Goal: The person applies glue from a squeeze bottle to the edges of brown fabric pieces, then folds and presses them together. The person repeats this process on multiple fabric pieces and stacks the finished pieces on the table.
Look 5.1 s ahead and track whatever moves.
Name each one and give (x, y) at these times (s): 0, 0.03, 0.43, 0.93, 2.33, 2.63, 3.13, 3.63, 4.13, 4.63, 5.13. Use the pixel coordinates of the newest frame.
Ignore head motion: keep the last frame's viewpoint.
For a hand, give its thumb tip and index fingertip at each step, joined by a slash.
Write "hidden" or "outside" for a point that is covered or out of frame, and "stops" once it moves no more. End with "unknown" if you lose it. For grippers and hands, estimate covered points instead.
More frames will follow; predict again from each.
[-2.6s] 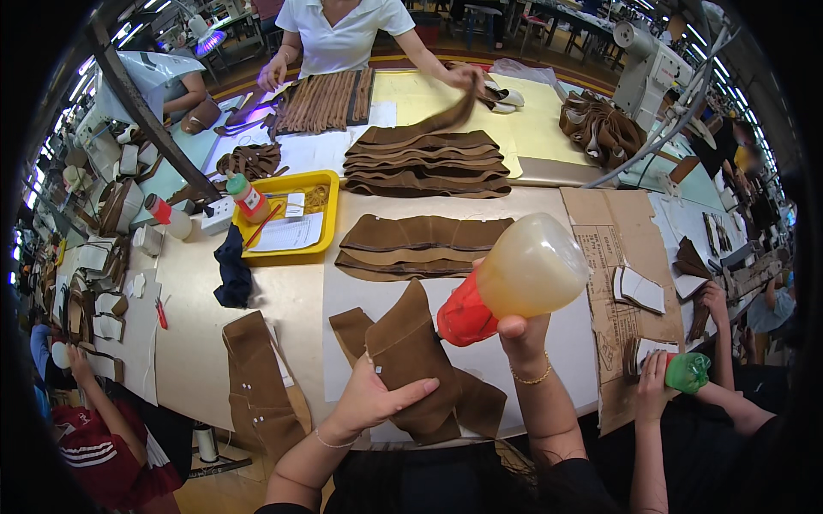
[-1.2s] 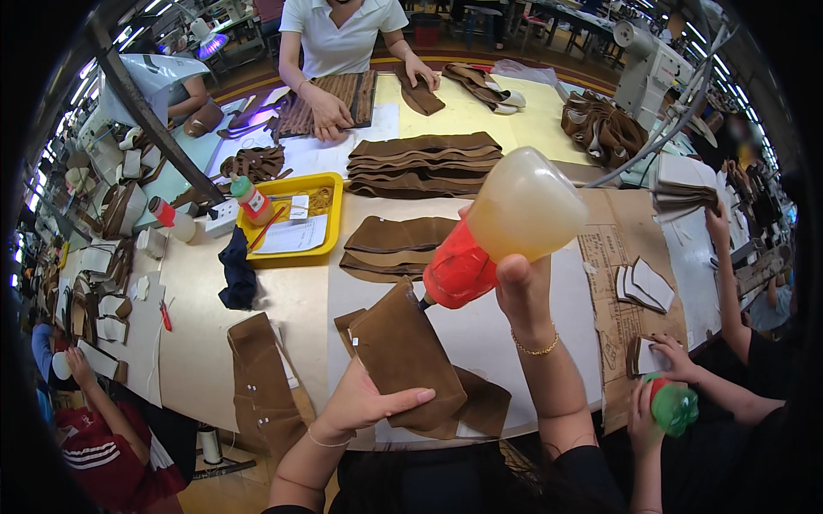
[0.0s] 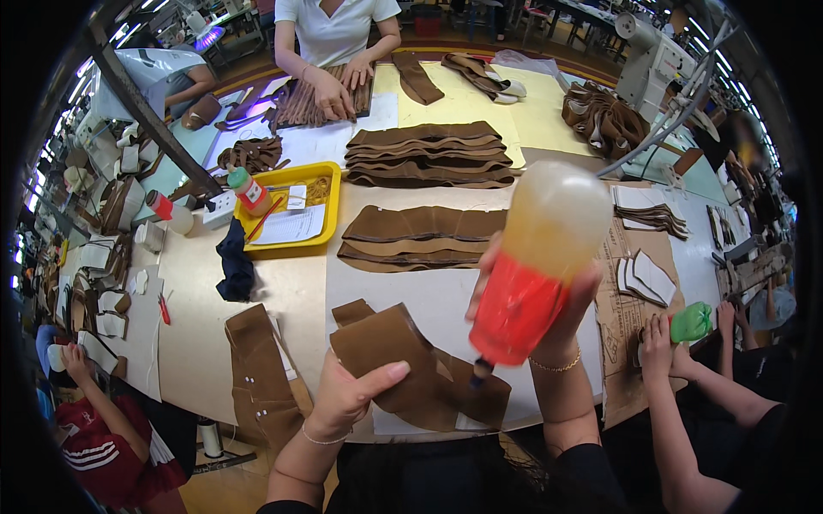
glue squeeze bottle with red top: (536, 266) (541, 257) (530, 222) (522, 220) (519, 287) (539, 304) (553, 208) (530, 224) (521, 239) (553, 267) (545, 202)
left hand: (413, 379)/(400, 324) (412, 379)/(399, 326) (414, 371)/(403, 321) (425, 389)/(414, 327) (418, 386)/(410, 324) (396, 371)/(389, 315) (419, 396)/(406, 319) (416, 398)/(402, 324) (414, 399)/(403, 324) (399, 382)/(393, 328) (433, 399)/(418, 333)
right hand: (605, 275)/(492, 235) (613, 259)/(496, 231) (540, 282)/(504, 181) (510, 312)/(489, 187) (509, 355)/(483, 264) (584, 334)/(499, 276) (595, 246)/(520, 169) (525, 303)/(491, 177) (530, 313)/(480, 201) (614, 295)/(503, 246) (559, 261)/(512, 154)

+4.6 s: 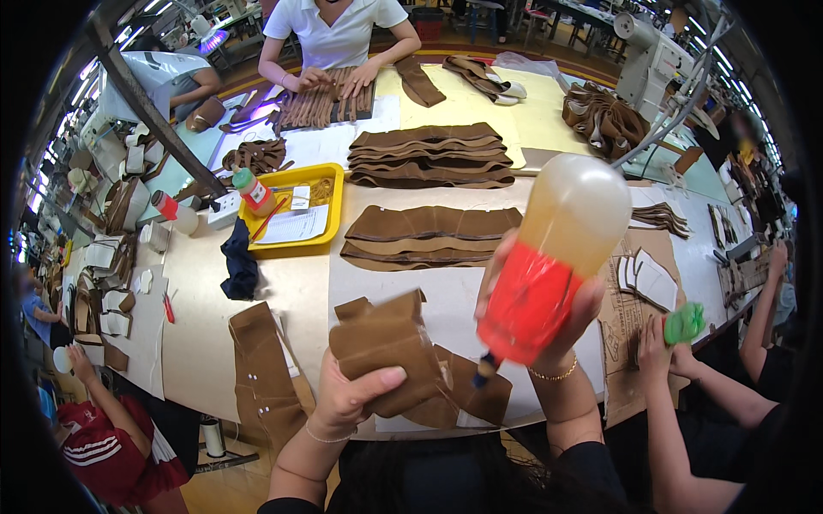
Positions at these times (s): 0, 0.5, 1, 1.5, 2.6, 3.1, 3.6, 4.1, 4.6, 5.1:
glue squeeze bottle with red top: (550, 263) (542, 199) (515, 234) (539, 270) (577, 259) (522, 175) (505, 230) (531, 286) (529, 296) (558, 318)
long brown fabric piece: (386, 352) (396, 346) (389, 343) (387, 344) (376, 344) (388, 348) (388, 347) (387, 346) (389, 347) (363, 350)
left hand: (400, 378)/(395, 325) (433, 395)/(419, 330) (430, 398)/(413, 320) (428, 401)/(412, 327) (396, 383)/(383, 317) (426, 405)/(406, 332) (427, 405)/(408, 329) (426, 404)/(408, 328) (427, 405)/(409, 328) (371, 389)/(359, 317)
right hand: (610, 289)/(501, 245) (550, 253)/(509, 155) (503, 332)/(472, 208) (584, 312)/(498, 241) (640, 307)/(522, 227) (499, 236)/(478, 153) (484, 309)/(464, 214) (539, 369)/(479, 262) (531, 383)/(478, 271) (575, 307)/(557, 301)

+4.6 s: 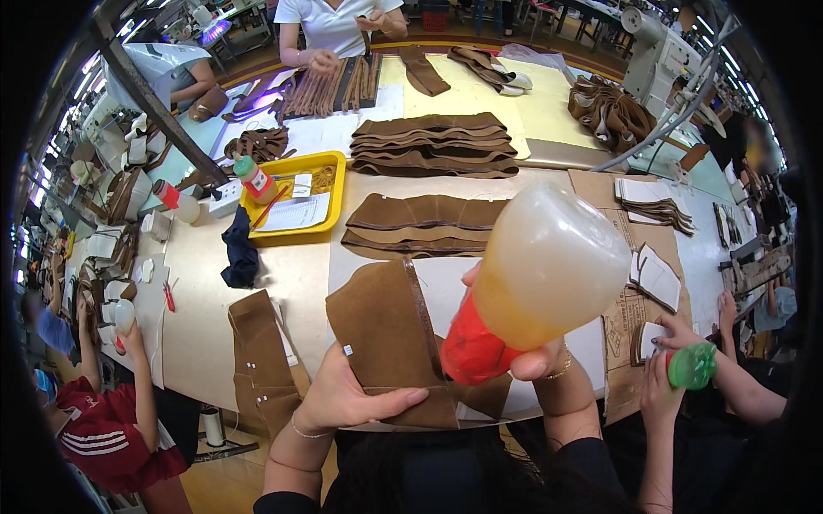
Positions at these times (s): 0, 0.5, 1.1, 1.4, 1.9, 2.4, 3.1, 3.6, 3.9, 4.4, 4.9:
glue squeeze bottle with red top: (530, 285) (558, 310) (567, 299) stops
long brown fabric piece: (386, 337) (359, 338) (303, 329) (297, 351) (387, 255) (399, 213) (441, 201) stops
left hand: (424, 397)/(406, 318) (367, 380)/(355, 306) (212, 323)/(247, 266) (202, 373)/(247, 300) (268, 260)/(264, 255) (304, 204)/(301, 186) (367, 191)/(363, 174) (371, 197)/(367, 177) (376, 190)/(372, 171) (347, 314)/(343, 326) (363, 352)/(374, 351)
right hand: (530, 377)/(478, 260) (577, 300)/(559, 293) (474, 354)/(464, 322) (426, 312)/(430, 295) (528, 249)/(516, 230) (528, 200)/(529, 196) (531, 191)/(537, 182) (527, 198)/(533, 191) (533, 190)/(542, 180) (516, 314)/(494, 316) (558, 317)/(531, 321)

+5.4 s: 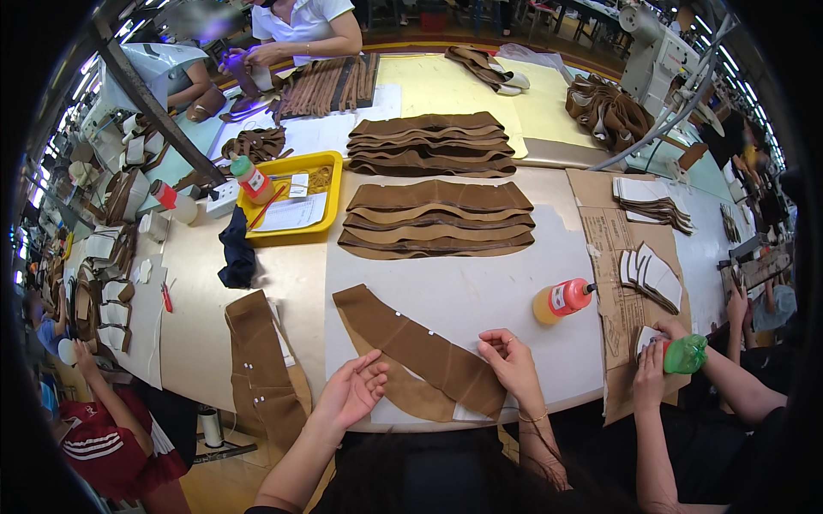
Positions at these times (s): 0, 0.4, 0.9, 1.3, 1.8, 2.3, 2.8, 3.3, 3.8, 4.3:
glue squeeze bottle with red top: (562, 301) (562, 301) (562, 301) (562, 301) (562, 301) (562, 301) (565, 286) (550, 244) (532, 248) (532, 250)
long brown fabric piece: (417, 356) (417, 356) (437, 356) (440, 330) (418, 357) (412, 337) (417, 339) (426, 336) stops
left hand: (361, 360)/(380, 355) (457, 366)/(457, 351) (487, 331)/(471, 338) (426, 311)/(426, 316) (396, 315)/(425, 306) (424, 360)/(415, 313) (439, 365)/(428, 315) (449, 367)/(439, 312) stops
right hand: (483, 344)/(484, 338) (503, 335)/(499, 332) (541, 336)/(524, 345) (472, 345)/(462, 336) (451, 391)/(433, 387) (593, 318)/(547, 289) (565, 292)/(554, 270) (551, 305)/(528, 216) (504, 324)/(505, 229) (503, 314)/(505, 226)

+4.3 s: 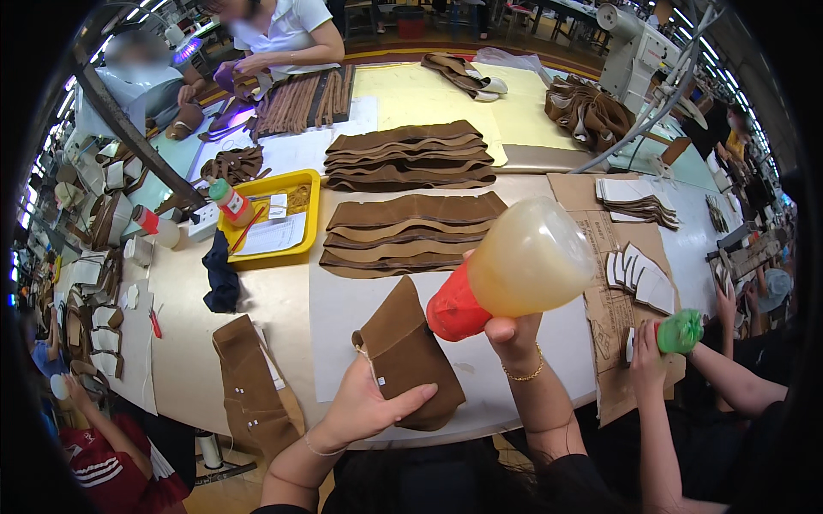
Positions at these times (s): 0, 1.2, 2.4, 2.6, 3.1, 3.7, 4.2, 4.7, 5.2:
glue squeeze bottle with red top: (508, 271) (520, 223) (523, 243) (513, 230) (521, 291) (577, 254) (525, 283) (534, 312) (559, 251)
long brown fabric piece: (410, 353) (410, 351) (405, 360) (404, 361) (395, 349) (402, 351) (391, 361) (384, 351) (391, 346)
left hand: (435, 388)/(418, 332) (441, 396)/(432, 356) (435, 409)/(424, 355) (434, 410)/(422, 353) (426, 397)/(415, 342) (439, 408)/(429, 353) (428, 419)/(418, 347) (413, 404)/(406, 342) (421, 415)/(409, 336)
right hand: (480, 341)/(479, 246) (542, 256)/(495, 206) (540, 284)/(489, 216) (527, 280)/(482, 196) (536, 353)/(483, 265) (616, 308)/(533, 212) (545, 365)/(482, 243) (559, 374)/(490, 278) (604, 302)/(518, 212)

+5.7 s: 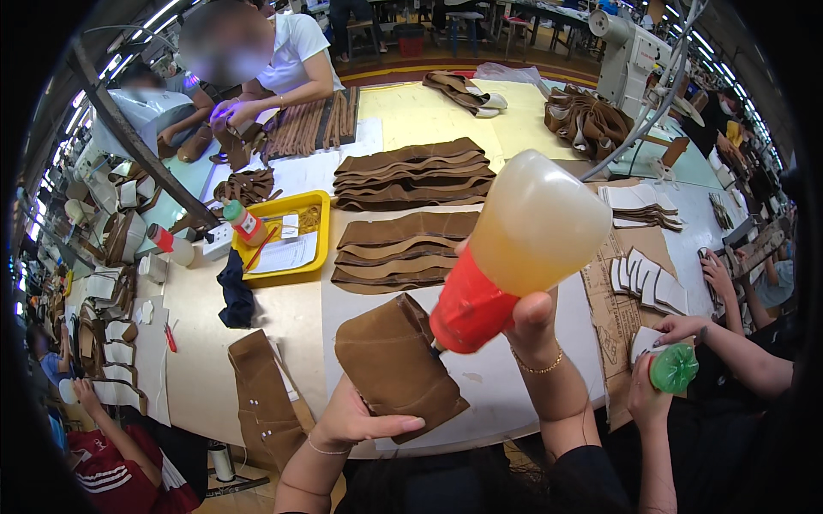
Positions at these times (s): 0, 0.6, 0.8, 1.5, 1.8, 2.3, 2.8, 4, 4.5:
glue squeeze bottle with red top: (517, 252) (530, 265) (520, 237) (520, 266) (556, 276) (546, 255) (538, 256) (537, 238) (522, 238)
left hand: (423, 424)/(415, 346) (418, 420)/(413, 343) (420, 421)/(415, 343) (416, 412)/(415, 342) (406, 396)/(406, 344) (426, 410)/(416, 343) (422, 411)/(412, 340) (415, 406)/(413, 345) (414, 407)/(411, 345)
right hand: (537, 310)/(483, 215) (552, 320)/(486, 239) (544, 290)/(488, 210) (543, 323)/(479, 243) (607, 318)/(502, 257) (526, 341)/(498, 224) (527, 334)/(490, 234) (561, 289)/(506, 206) (537, 281)/(493, 212)

